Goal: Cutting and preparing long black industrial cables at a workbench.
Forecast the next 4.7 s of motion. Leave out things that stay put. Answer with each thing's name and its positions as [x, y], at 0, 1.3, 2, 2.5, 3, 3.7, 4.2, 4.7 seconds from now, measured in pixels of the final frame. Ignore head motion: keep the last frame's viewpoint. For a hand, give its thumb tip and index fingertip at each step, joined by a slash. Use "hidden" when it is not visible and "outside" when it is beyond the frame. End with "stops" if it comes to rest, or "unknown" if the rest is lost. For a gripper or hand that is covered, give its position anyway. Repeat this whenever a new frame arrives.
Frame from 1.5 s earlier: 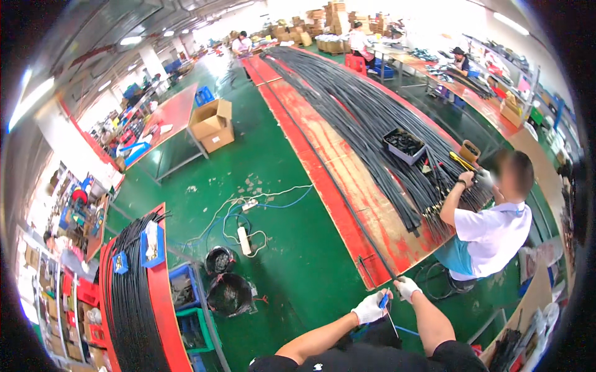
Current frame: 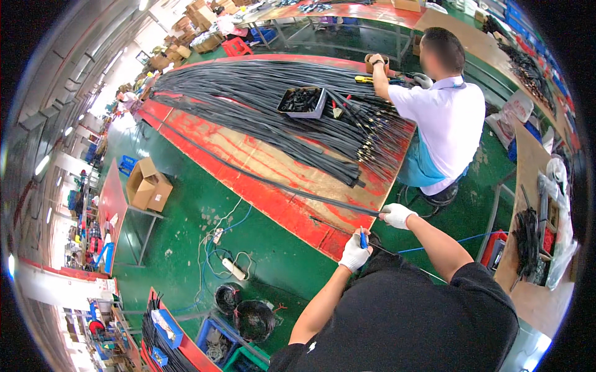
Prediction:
long black cable sleeve: [247, 174] [287, 126] hidden hidden hidden hidden hidden hidden
long black cable sleeve: hidden hidden hidden hidden [255, 137] [227, 113] [231, 146] [249, 165]
blue air blow gun with hose: [363, 241] [371, 233] [378, 222] [363, 223] [349, 226] [316, 217] [309, 226] [324, 236]
long thin steel wire: [410, 265] [403, 241] [401, 235] hidden hidden [358, 190] [380, 244] [393, 249]
left hand: [371, 248]/[369, 235] [377, 239]/[374, 226] [382, 228]/[380, 217] [370, 228]/[363, 213] [356, 227]/[346, 216] [325, 217]/[316, 207] [317, 222]/[306, 215] [333, 236]/[324, 229]
right hand: [381, 217]/[384, 218] [360, 156]/[365, 158] [324, 201]/[320, 199] [318, 152]/[324, 154] [322, 156]/[323, 155] [293, 168]/[295, 172] [324, 226]/[330, 227] [325, 225]/[331, 232]

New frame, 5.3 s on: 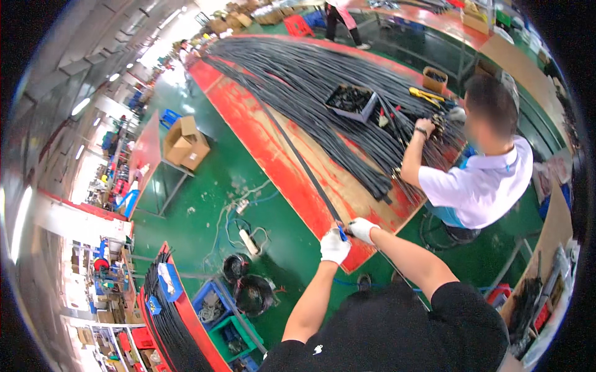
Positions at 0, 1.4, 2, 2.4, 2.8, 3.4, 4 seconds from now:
long black cable sleeve: [286, 139] [288, 171] [312, 178] [324, 181] [328, 186] [331, 190] [336, 196]
blue air blow gun with hose: [342, 233] [355, 244] [342, 244] [339, 239] [345, 241] [350, 243] [360, 249]
long thin steel wire: [408, 284] [442, 321] [428, 307] [421, 304] stops
left hand: [343, 235]/[341, 225] [355, 245]/[353, 240] [346, 247]/[341, 235] [344, 245]/[344, 234] [349, 247]/[352, 235] [354, 249]/[356, 235] [361, 253]/[358, 238]
right hand: [343, 234]/[348, 237] [385, 271]/[385, 272] [373, 273]/[373, 274] [368, 267]/[367, 267] [364, 262]/[363, 262] [365, 261]/[364, 260] [375, 269]/[377, 270]

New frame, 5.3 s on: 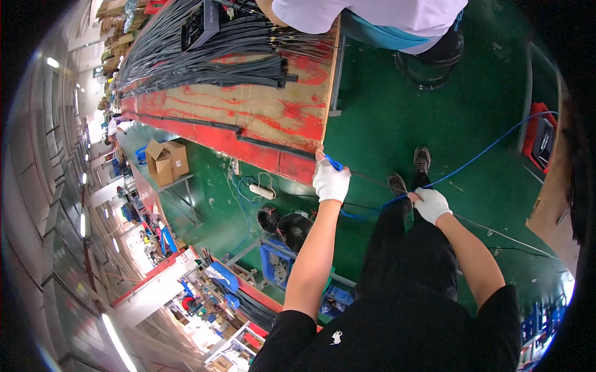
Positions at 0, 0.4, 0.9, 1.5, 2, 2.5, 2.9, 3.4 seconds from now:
long black cable sleeve: [214, 125] [226, 131] [226, 133] [222, 129] [201, 130] [182, 137] [195, 130] [208, 137]
blue air blow gun with hose: [334, 164] [327, 184] [332, 179] [328, 172] [327, 173] [327, 165] hidden hidden
long thin steel wire: [470, 221] [474, 235] [472, 233] [475, 230] [507, 244] [411, 183] [419, 198] [433, 202]
left hand: [342, 168]/[317, 149] [338, 182]/[308, 172] [340, 185]/[308, 172] [337, 179]/[304, 172] [332, 175]/[301, 165] [332, 170]/[306, 160] [339, 163]/[317, 152] [348, 172]/[327, 164]
right hand: [411, 195]/[417, 198] [410, 198]/[416, 205] [409, 200]/[416, 205] [409, 197]/[414, 199] [408, 197]/[415, 201] [464, 208]/[467, 209] [477, 235]/[479, 234] [497, 245]/[499, 244]

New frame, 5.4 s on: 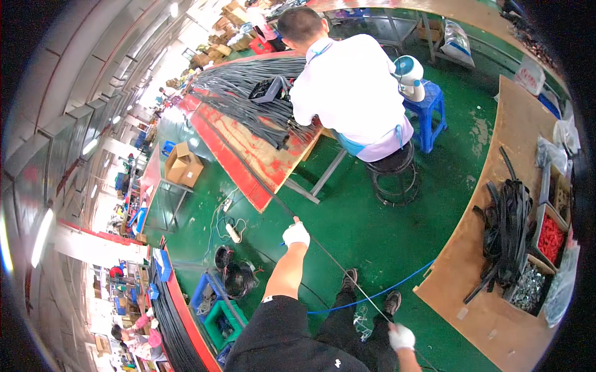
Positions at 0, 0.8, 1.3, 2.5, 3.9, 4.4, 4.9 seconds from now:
long black cable sleeve: [237, 156] [237, 146] [226, 145] [202, 151] [198, 146] [208, 131] [226, 144]
blue air blow gun with hose: hidden [303, 221] hidden [285, 237] [271, 235] hidden hidden
long thin steel wire: [352, 281] [332, 261] [342, 270] [322, 239] [300, 217] hidden hidden
left hand: [301, 227]/[294, 217] [300, 223]/[294, 209] [299, 226]/[295, 211] [299, 222]/[299, 216] [285, 223]/[285, 209] [283, 197]/[277, 188] [278, 197]/[266, 190]
right hand: [392, 326]/[394, 332] [366, 305]/[371, 307] [401, 368]/[405, 366] [333, 256]/[334, 262] [294, 218]/[299, 216] [289, 195]/[289, 195] [281, 194]/[281, 194]

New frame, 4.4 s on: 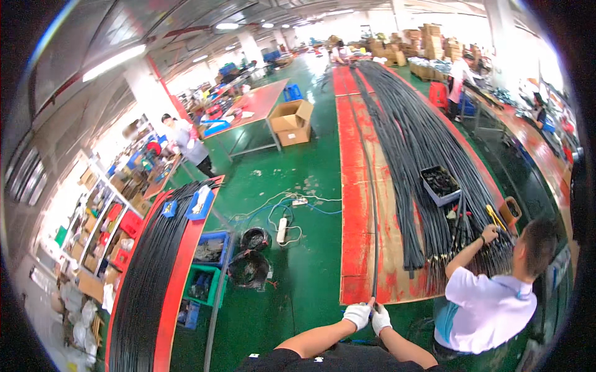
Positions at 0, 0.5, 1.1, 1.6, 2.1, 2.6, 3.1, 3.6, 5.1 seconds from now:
long black cable sleeve: [370, 172] [372, 204] [367, 185] [362, 172] [366, 169] [363, 171] [368, 170] [366, 170] [369, 175]
left hand: [369, 311]/[372, 297] [366, 307]/[363, 290] [360, 303]/[364, 284] [360, 301]/[363, 279] [365, 299]/[369, 279] [358, 298]/[364, 281] [362, 300]/[366, 280] stops
right hand: [372, 308]/[372, 305] [369, 304]/[368, 299] [364, 296]/[367, 292] [362, 292]/[363, 291] [369, 291]/[369, 288] [365, 291]/[363, 290] stops

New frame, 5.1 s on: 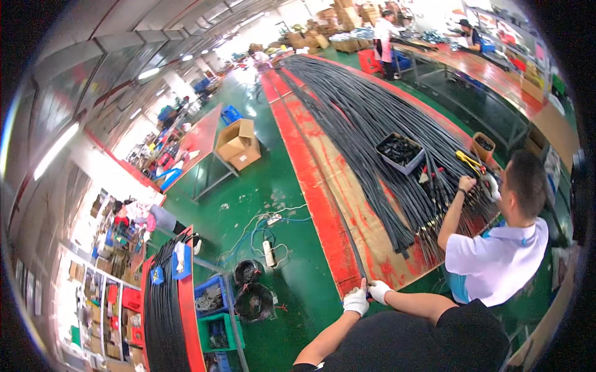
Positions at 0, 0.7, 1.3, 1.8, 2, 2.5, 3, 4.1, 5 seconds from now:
long black cable sleeve: [322, 175] [322, 175] [318, 175] [314, 177] [320, 185] [323, 190] [321, 190] [320, 187] [318, 185]
left hand: [365, 297]/[363, 279] [372, 298]/[365, 280] [372, 296]/[363, 276] [369, 291]/[364, 274] [365, 294]/[365, 279] [366, 297]/[363, 279] [360, 290]/[359, 277] [358, 293]/[358, 277] [357, 285]/[358, 271]
right hand: [366, 287]/[365, 288] [369, 288]/[366, 290] [367, 284]/[365, 288] [370, 292]/[370, 296] [374, 302]/[374, 305] [377, 317]/[376, 321] [370, 311]/[372, 312] [373, 307]/[368, 313] [370, 303]/[368, 310]

